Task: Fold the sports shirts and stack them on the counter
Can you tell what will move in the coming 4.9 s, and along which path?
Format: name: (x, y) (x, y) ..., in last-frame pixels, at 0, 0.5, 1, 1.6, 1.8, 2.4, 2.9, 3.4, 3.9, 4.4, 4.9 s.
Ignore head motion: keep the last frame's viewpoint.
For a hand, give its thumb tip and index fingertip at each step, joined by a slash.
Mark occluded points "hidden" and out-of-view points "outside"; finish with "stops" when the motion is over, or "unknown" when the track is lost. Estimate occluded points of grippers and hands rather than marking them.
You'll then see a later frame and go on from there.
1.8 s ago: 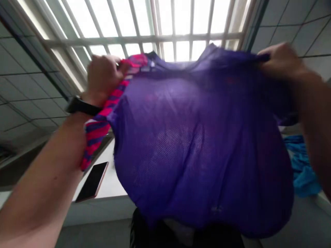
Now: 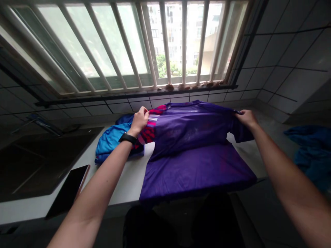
purple sports shirt with pink striped sleeve: (192, 148) (193, 156) (193, 157) (193, 162) (189, 163) (204, 175) (196, 236) (186, 166) (190, 156) (192, 160) (192, 161)
left hand: (148, 114)/(149, 113) (153, 138)/(151, 138) (147, 134)/(144, 127) (139, 148)/(139, 143) (161, 135)/(160, 132) (158, 220)/(170, 200) unknown
right hand: (229, 113)/(235, 118) (227, 128)/(230, 131) (223, 126)/(226, 119) (225, 134)/(224, 135) (204, 129)/(206, 123) (225, 95)/(218, 96) unknown

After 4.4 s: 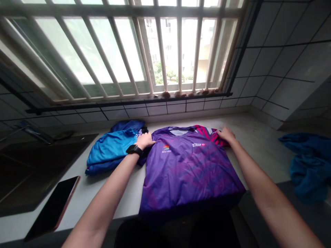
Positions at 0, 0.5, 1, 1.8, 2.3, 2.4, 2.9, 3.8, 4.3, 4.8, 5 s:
purple sports shirt with pink striped sleeve: (189, 169) (189, 170) (186, 173) (191, 171) (186, 171) (186, 171) (187, 170) (185, 169) (182, 167) (181, 160) (181, 156)
left hand: (157, 141)/(150, 137) (146, 143)/(147, 140) (157, 143)/(162, 139) (178, 140)/(177, 141) (165, 144)/(163, 141) (170, 154)/(169, 153) (150, 150)/(156, 148) (161, 136)/(159, 136) (154, 111)/(156, 110) (152, 107)/(155, 106) (147, 111)/(152, 110)
right hand: (215, 130)/(222, 127) (224, 126)/(222, 129) (206, 148)/(200, 143) (206, 148)/(201, 143) (206, 148)/(200, 143) (206, 148)/(200, 143) (206, 148)/(200, 143) (198, 132)/(201, 131) (196, 114)/(197, 114) unknown

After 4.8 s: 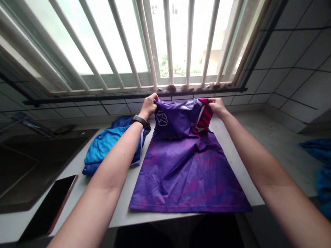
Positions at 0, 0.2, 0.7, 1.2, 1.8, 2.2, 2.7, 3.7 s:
purple sports shirt with pink striped sleeve: (186, 162) (186, 157) (185, 171) (183, 171) (185, 171) (184, 170) (185, 172) (186, 169)
left hand: (156, 102)/(159, 100) (150, 107)/(155, 105) (138, 178)/(148, 180) (150, 180)/(151, 176) (160, 180)/(161, 167) (163, 167)/(161, 155) (161, 165)/(157, 154) (162, 166)/(157, 154)

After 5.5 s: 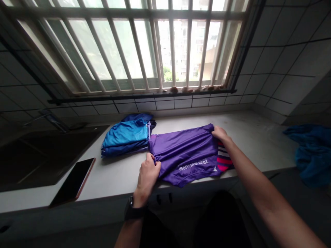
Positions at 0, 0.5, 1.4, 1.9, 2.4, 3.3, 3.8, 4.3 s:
purple sports shirt with pink striped sleeve: (186, 155) (190, 159) (195, 160) (195, 160) (197, 170) (192, 154) stops
left hand: (155, 161)/(154, 159) (212, 196)/(209, 201) (159, 186)/(176, 177) (169, 178)/(169, 172) (169, 188)/(173, 187) unknown
right hand: (212, 133)/(211, 133) (186, 127)/(184, 120) (230, 187)/(215, 174) (227, 181)/(216, 173) (231, 180)/(226, 183) (203, 148)/(201, 136) (205, 132)/(202, 127) (197, 151)/(196, 142)

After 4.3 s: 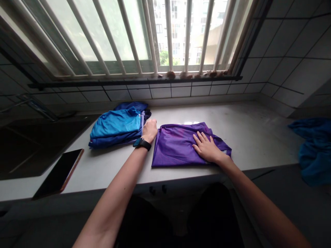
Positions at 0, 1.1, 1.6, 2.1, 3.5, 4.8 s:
purple sports shirt with pink striped sleeve: (186, 145) (187, 145) (182, 154) (180, 158) (117, 128) (111, 124)
left hand: (157, 125)/(158, 124) (179, 158)/(174, 144) (173, 156)/(167, 153) (171, 149)/(163, 149) (106, 121)/(104, 124) (121, 133)/(120, 126)
right hand: (193, 145)/(193, 135) (205, 148)/(208, 137) (193, 173)/(187, 168) unknown

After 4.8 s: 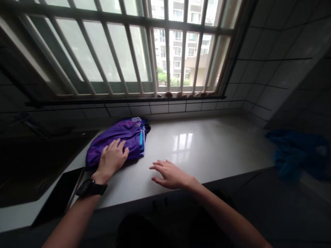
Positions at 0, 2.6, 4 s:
blue sports shirt with white print: (300, 143) (271, 83) (218, 132)
left hand: (126, 148)/(124, 141) (163, 173)/(157, 172) (138, 94)/(135, 97)
right hand: (152, 177)/(149, 169) (312, 25)/(292, 28) (231, 108)/(237, 109)

